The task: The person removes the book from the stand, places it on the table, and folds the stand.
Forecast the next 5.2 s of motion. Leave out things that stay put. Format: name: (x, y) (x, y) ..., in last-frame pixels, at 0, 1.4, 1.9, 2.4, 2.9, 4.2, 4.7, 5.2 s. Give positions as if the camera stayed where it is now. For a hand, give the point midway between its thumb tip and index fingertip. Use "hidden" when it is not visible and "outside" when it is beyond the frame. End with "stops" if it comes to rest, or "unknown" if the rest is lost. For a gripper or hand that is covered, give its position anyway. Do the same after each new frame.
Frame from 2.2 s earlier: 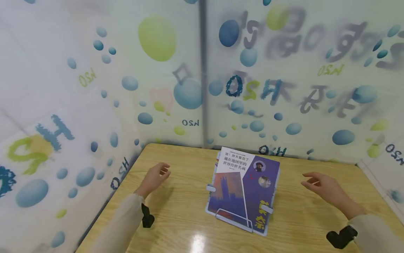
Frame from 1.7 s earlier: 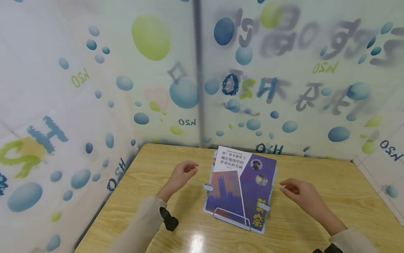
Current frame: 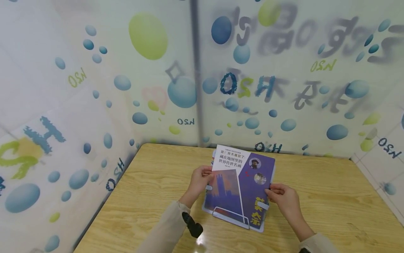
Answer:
purple and white book: (240, 185) (245, 164) (253, 156) (272, 165) (304, 182) (327, 216) (325, 223) (323, 224)
left hand: (210, 172) (212, 153) (218, 147) (236, 155) (264, 173) (290, 211) (290, 219) (289, 222)
right hand: (265, 188) (268, 168) (279, 160) (302, 164) (331, 177) (350, 208) (346, 220) unknown

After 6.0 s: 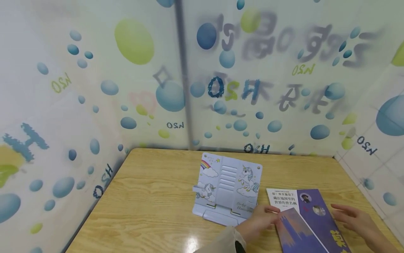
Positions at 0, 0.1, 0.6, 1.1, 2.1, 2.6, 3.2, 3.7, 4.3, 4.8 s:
light blue unicorn book stand: (229, 189) (229, 189) (229, 189) (229, 189) (228, 187) (225, 186) (222, 184) (221, 183) (220, 181) (218, 181)
left hand: (277, 216) (276, 215) (255, 200) (221, 188) (200, 170) (198, 172) (195, 176) (195, 180) (197, 185) (197, 186)
right hand: (330, 208) (326, 206) (291, 195) (263, 189) (255, 187) (252, 183) (249, 176) (245, 169) (240, 163) (239, 162)

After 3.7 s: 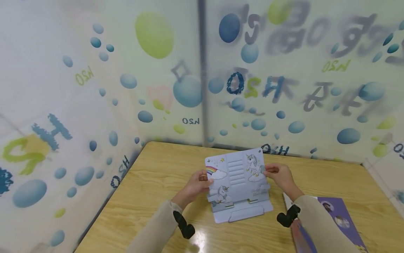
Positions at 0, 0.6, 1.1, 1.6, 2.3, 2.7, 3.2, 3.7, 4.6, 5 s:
left hand: (209, 178) (211, 184) (211, 185) (211, 185) (211, 185) (212, 184) (213, 183) (213, 181) (215, 183) (216, 187)
right hand: (262, 170) (257, 164) (256, 163) (263, 171) (255, 202) (250, 202) (250, 202) (250, 201) (251, 199) (252, 195)

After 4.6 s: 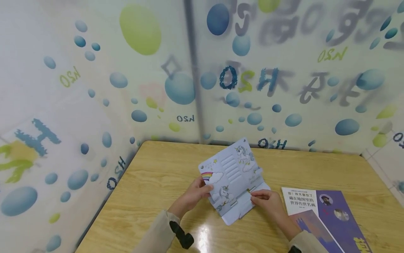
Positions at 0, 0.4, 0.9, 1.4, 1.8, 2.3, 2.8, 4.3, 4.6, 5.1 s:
left hand: (211, 181) (212, 186) (214, 192) (218, 197) (223, 199) (230, 200) (222, 199) (210, 157) (213, 156) (222, 153)
right hand: (249, 197) (249, 192) (250, 188) (250, 186) (249, 182) (249, 180) (252, 184) (221, 199) (223, 200) (229, 198)

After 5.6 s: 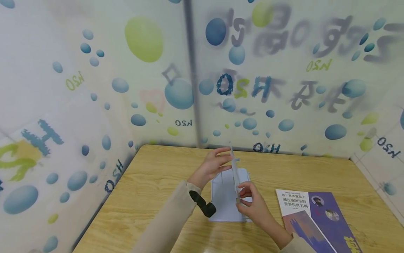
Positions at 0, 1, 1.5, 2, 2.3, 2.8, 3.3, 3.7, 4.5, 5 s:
light blue unicorn book stand: (233, 188) (236, 188) (235, 189) (236, 189) (235, 189) (236, 189) (235, 189) (235, 188) (230, 184) (223, 186)
left hand: (228, 153) (222, 156) (212, 178) (216, 191) (220, 192) (224, 196) (224, 198) (225, 188) (217, 163) (197, 174)
right hand: (234, 196) (241, 195) (240, 195) (240, 195) (240, 196) (239, 195) (239, 196) (238, 196) (227, 199) (211, 205)

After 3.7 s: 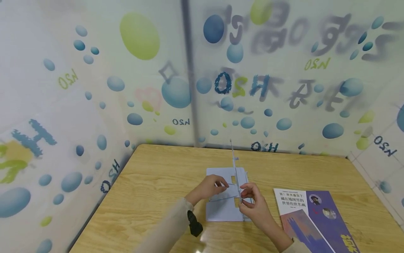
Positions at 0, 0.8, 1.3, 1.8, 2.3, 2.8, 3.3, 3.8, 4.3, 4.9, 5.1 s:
light blue unicorn book stand: (233, 188) (228, 184) (221, 186) (220, 190) stops
left hand: (223, 188) (215, 163) (195, 174) (188, 186) (188, 192) stops
right hand: (236, 196) (225, 199) (209, 205) (202, 212) (201, 215) (204, 209) (237, 191) (248, 197) (249, 199) (246, 200) (244, 201)

